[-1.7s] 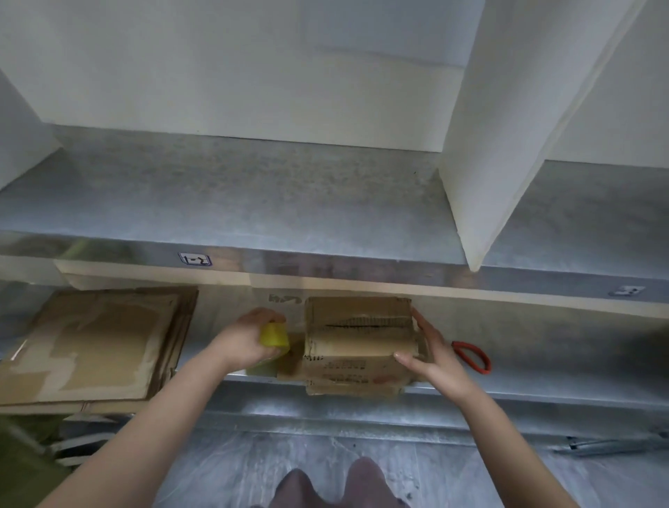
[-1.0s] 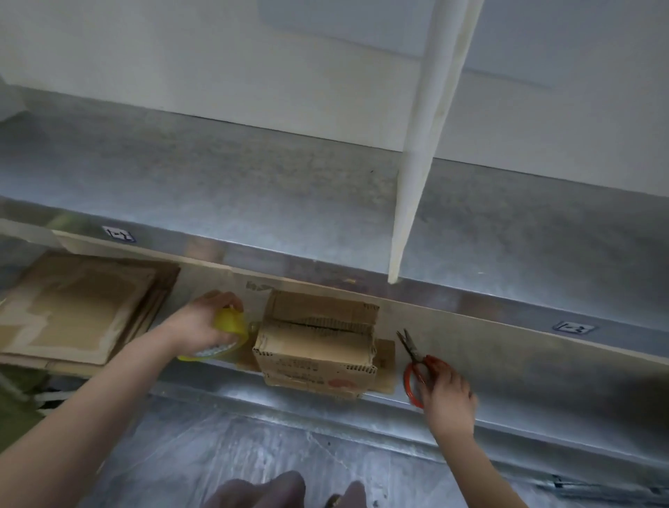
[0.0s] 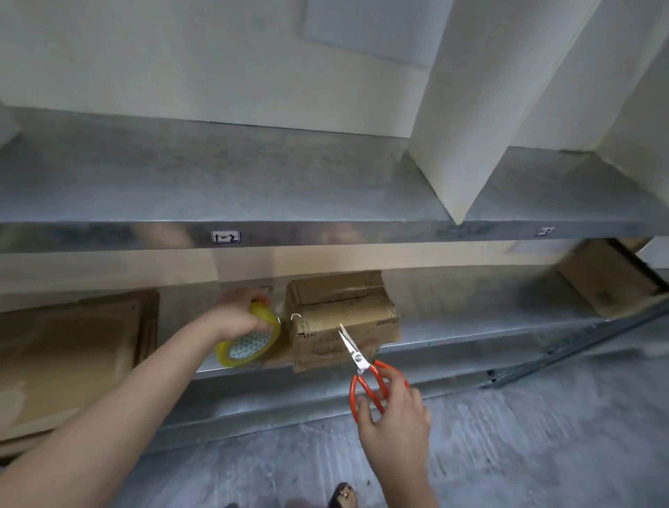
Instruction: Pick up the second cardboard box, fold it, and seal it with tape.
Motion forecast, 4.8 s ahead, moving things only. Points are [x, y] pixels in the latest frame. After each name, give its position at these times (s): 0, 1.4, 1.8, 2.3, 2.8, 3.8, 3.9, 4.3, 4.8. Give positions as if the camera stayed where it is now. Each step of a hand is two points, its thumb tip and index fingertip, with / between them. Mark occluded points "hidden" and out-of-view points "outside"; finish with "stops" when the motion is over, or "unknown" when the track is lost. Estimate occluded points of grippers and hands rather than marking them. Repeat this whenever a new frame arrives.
yellow tape roll: [250, 336] [237, 337] [240, 334] [257, 336] [266, 342] [256, 351] [249, 352] [214, 349] [220, 346]
red-handled scissors: [366, 372] [299, 368] [312, 368] [426, 366] [413, 319] stops
left hand: [275, 326]/[270, 300] [267, 330]/[268, 304] [268, 330]/[268, 305] [276, 329]/[272, 304] [282, 329]/[270, 308] [277, 339]/[267, 315] [271, 340]/[262, 316] [239, 341]/[231, 315] [245, 340]/[241, 312]
right hand: [356, 397]/[369, 367] [293, 362]/[300, 371] [306, 381]/[321, 358] [419, 377]/[427, 362] [414, 324]/[426, 314] [345, 331]/[348, 296] [342, 327]/[346, 296] [335, 327]/[347, 289] [257, 331]/[257, 314]

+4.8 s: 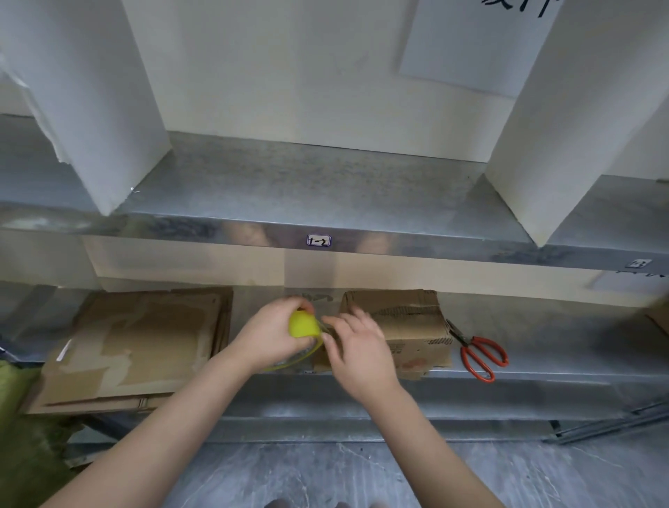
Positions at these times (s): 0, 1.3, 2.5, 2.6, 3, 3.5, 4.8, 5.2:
yellow tape roll: [294, 340] [281, 339] [233, 324] [237, 326] stops
left hand: [313, 340]/[311, 313] [287, 363]/[289, 312] [257, 349]/[258, 316] [260, 350]/[261, 320] [264, 350]/[264, 322] [315, 332]/[315, 306] [372, 327]/[367, 317] [370, 326]/[370, 311]
right hand: [325, 333]/[325, 317] [306, 329]/[306, 340] [293, 336]/[292, 343] [293, 339]/[294, 345] [292, 339]/[306, 331] [330, 335]/[328, 315] [416, 323]/[411, 301] [420, 319]/[425, 299]

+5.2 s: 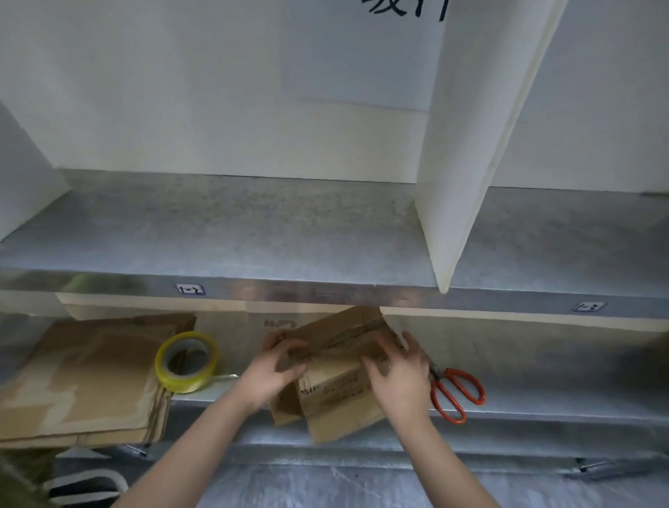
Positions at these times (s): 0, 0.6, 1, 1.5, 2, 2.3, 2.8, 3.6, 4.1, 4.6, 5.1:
yellow tape roll: [187, 362] [187, 362] [187, 362] [187, 362] [187, 362] [188, 361] [183, 365] [225, 413] [279, 440] [259, 414] [252, 436]
left hand: [307, 364]/[310, 346] [335, 411]/[320, 367] [331, 402]/[323, 362] [309, 396]/[304, 351] [191, 393]/[198, 355] [178, 400]/[191, 371] [181, 379]/[192, 358] [231, 442]/[241, 393] [294, 478]/[283, 425] [281, 427]/[275, 391] [290, 430]/[274, 399]
right hand: [363, 356]/[374, 331] [327, 399]/[358, 337] [338, 404]/[358, 343] [337, 398]/[336, 363] [229, 396]/[235, 364] [231, 387]/[243, 368] [241, 374]/[242, 378] [290, 405]/[304, 417] [377, 403]/[388, 415] [378, 412]/[392, 423] [380, 387]/[383, 398]

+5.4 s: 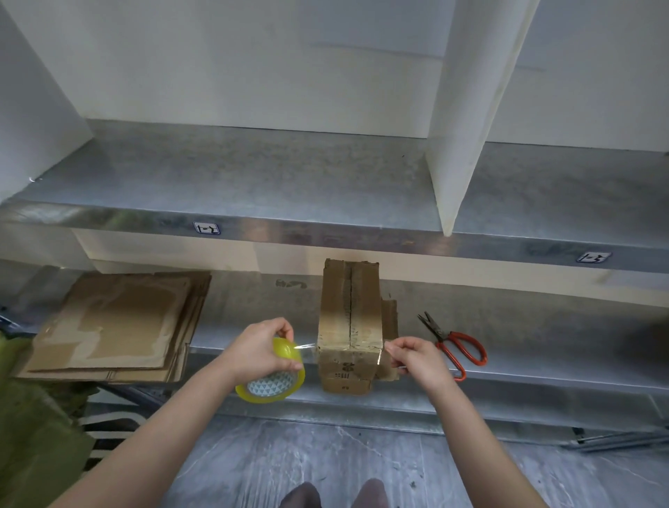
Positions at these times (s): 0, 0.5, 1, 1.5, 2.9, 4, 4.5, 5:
small cardboard box: [351, 326] [351, 326] [343, 323] [338, 321] stops
yellow tape roll: [271, 373] [273, 361] [269, 362] [252, 360] [266, 366] [245, 371] [249, 370] [249, 368]
red-handled scissors: [453, 346] [453, 346] [453, 346] [453, 346] [449, 344] [293, 425] [295, 416] [289, 419]
left hand: [302, 367]/[289, 343] [305, 353]/[287, 332] [300, 359]/[286, 335] [287, 362]/[282, 336] [299, 360]/[289, 336] [276, 371]/[270, 347] [280, 370]/[276, 347] [280, 369]/[277, 345]
right hand: [383, 344]/[384, 352] [384, 344]/[387, 332] [349, 339]/[358, 313] [343, 341]/[351, 316] [464, 352]/[471, 349] [274, 429]/[280, 431] [284, 418]/[282, 417] [273, 411]/[285, 420]

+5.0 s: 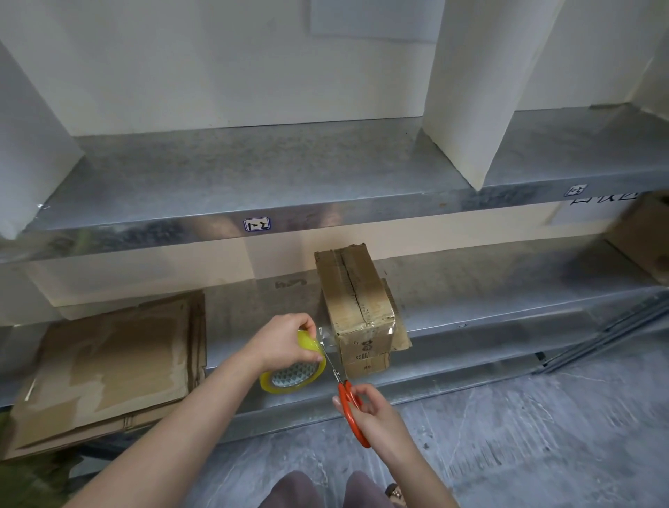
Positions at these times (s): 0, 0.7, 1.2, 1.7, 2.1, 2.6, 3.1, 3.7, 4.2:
yellow tape roll: [293, 364] [295, 364] [302, 366] [306, 361] [300, 364] [284, 349] [277, 344] [254, 360] [218, 332]
red-handled scissors: [347, 399] [454, 363] [428, 307] stops
left hand: [325, 357]/[315, 336] [326, 355]/[312, 337] [330, 355]/[314, 337] [332, 353]/[318, 334] [328, 356]/[313, 337] [310, 348]/[297, 327] [299, 352]/[290, 331] [270, 387]/[262, 339] [254, 369]/[242, 332]
right hand: [334, 395]/[343, 402] [448, 384]/[460, 360] [428, 319]/[439, 304] [417, 343]/[409, 317] [380, 349]/[373, 320] [375, 348]/[371, 319] [291, 341]/[294, 331] [278, 343]/[281, 349] [275, 336]/[276, 341]

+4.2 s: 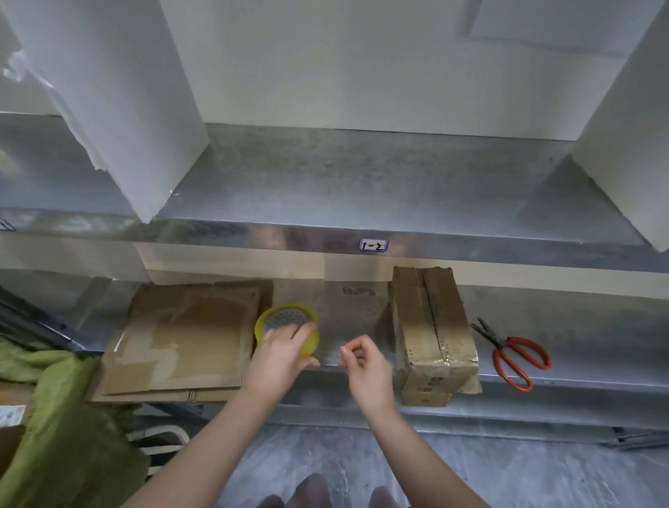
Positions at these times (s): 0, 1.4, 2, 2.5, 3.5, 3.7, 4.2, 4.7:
small cardboard box: [434, 334] [434, 334] [434, 334] [436, 331] [444, 335] [455, 336] [449, 335] [428, 334]
left hand: [316, 378]/[309, 337] [367, 394]/[362, 354] [434, 385]/[415, 344] [427, 366]/[425, 352] [441, 371]/[436, 346] [461, 387]/[462, 348] [416, 326]/[417, 278] [409, 347]/[386, 301]
right hand: [343, 350]/[345, 357] [382, 391]/[376, 363] [477, 384]/[469, 352] [460, 368]/[464, 354] [469, 369]/[480, 354] [475, 376]/[486, 344] [476, 368]/[492, 339] [486, 356]/[492, 337]

